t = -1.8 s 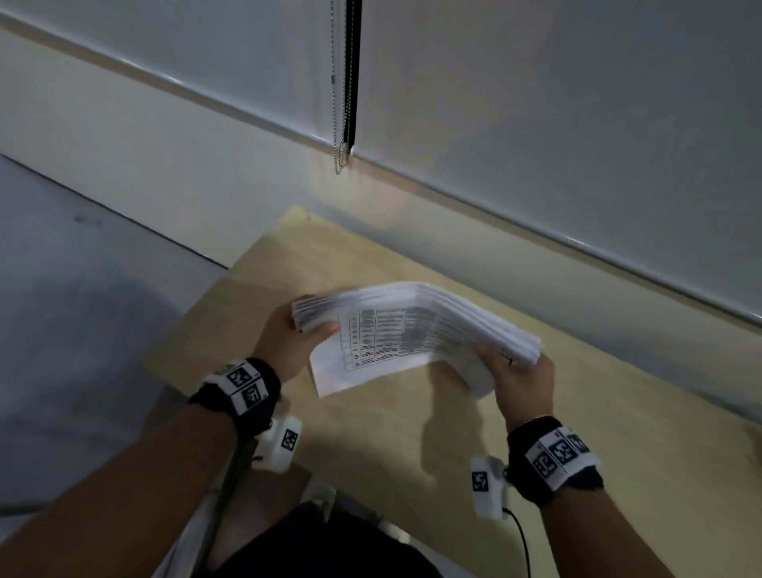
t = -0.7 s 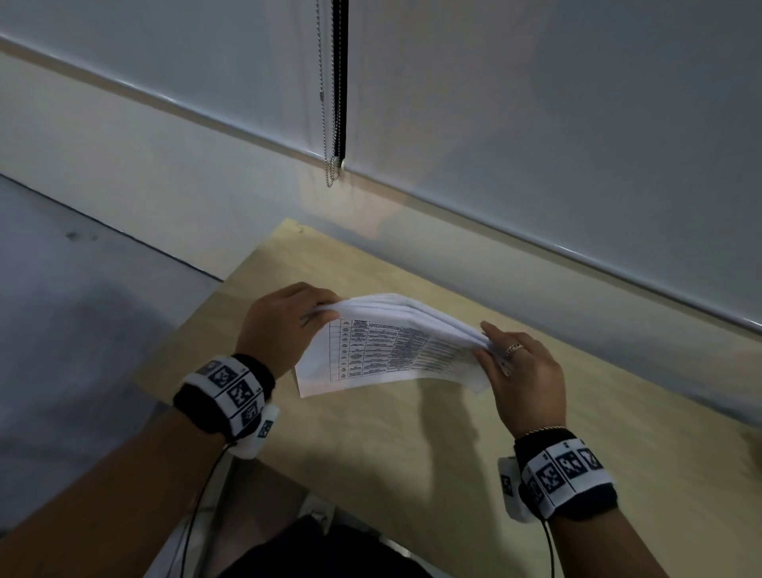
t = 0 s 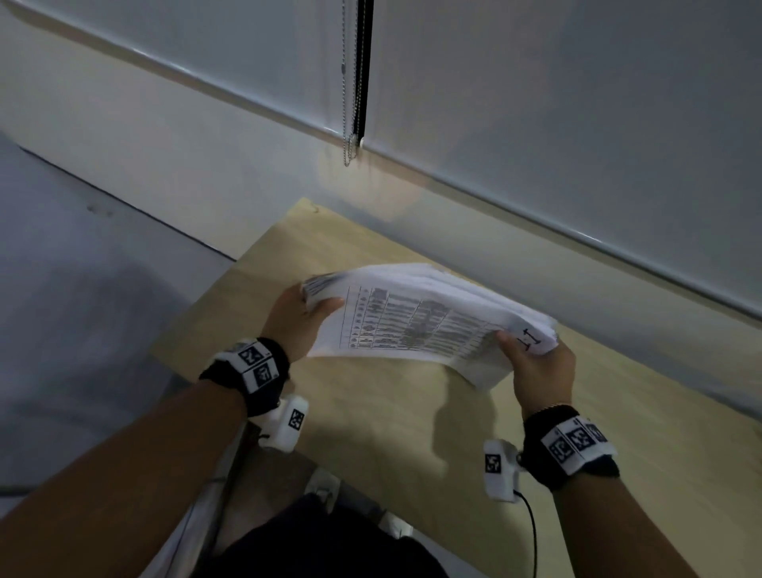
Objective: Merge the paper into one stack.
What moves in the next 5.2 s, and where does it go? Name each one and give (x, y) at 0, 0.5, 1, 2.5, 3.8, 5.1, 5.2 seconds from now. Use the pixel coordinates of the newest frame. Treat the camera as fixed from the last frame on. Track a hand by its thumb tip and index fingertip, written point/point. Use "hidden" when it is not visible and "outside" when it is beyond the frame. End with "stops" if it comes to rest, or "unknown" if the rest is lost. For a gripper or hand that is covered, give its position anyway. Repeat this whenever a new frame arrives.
stack of printed white paper: (423, 319) (416, 311) (409, 314) (412, 331) (414, 291) stops
left hand: (344, 299)/(340, 288) (334, 301)/(334, 296) (320, 278)/(319, 267) (413, 294)/(421, 286) (353, 238)/(343, 221) (350, 205)/(348, 175) (369, 236)/(354, 196)
right hand: (500, 334)/(515, 323) (489, 340)/(497, 331) (510, 319)/(519, 307) (492, 318)/(498, 314) (457, 304)/(485, 273) (486, 272)/(514, 253) (468, 288)/(509, 257)

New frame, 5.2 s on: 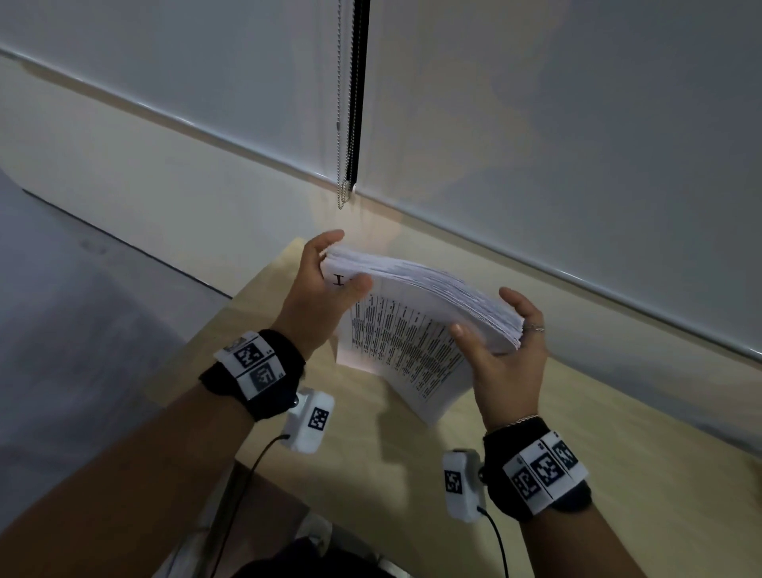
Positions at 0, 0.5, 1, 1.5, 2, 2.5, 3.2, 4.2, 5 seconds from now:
stack of printed white paper: (411, 330) (419, 334) (424, 316) (422, 323) (415, 365) (402, 404) (421, 340) (418, 351) (403, 379)
left hand: (362, 279)/(348, 242) (380, 324)/(379, 305) (406, 291)/(385, 203) (343, 279)/(334, 272) (347, 372)/(341, 356) (345, 365)/(331, 353) (328, 332)/(326, 326) (338, 313)/(354, 309) (374, 378)/(362, 357)
right hand: (456, 327)/(493, 298) (446, 350)/(457, 333) (451, 309)/(463, 315) (502, 341)/(556, 329) (479, 408)/(484, 407) (475, 414)/(502, 393) (509, 385)/(508, 380) (424, 337)/(431, 320) (451, 392)/(452, 396)

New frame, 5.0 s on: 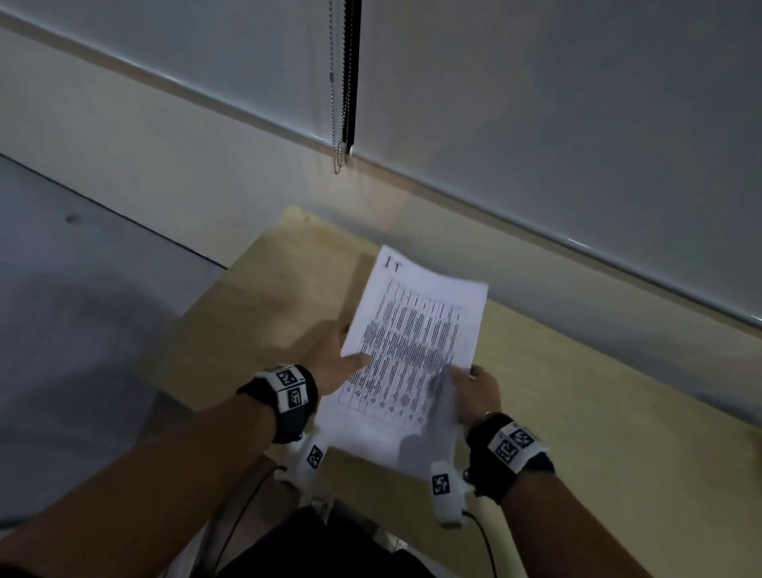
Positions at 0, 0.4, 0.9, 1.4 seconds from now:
stack of printed white paper: (405, 355) (400, 370) (342, 317) (331, 302)
left hand: (374, 355)/(362, 332) (337, 379)/(344, 348) (269, 322)/(276, 302) (263, 316)/(266, 297)
right hand: (454, 368)/(455, 372) (453, 402)/(457, 385) (383, 346)/(385, 342) (379, 325)/(384, 324)

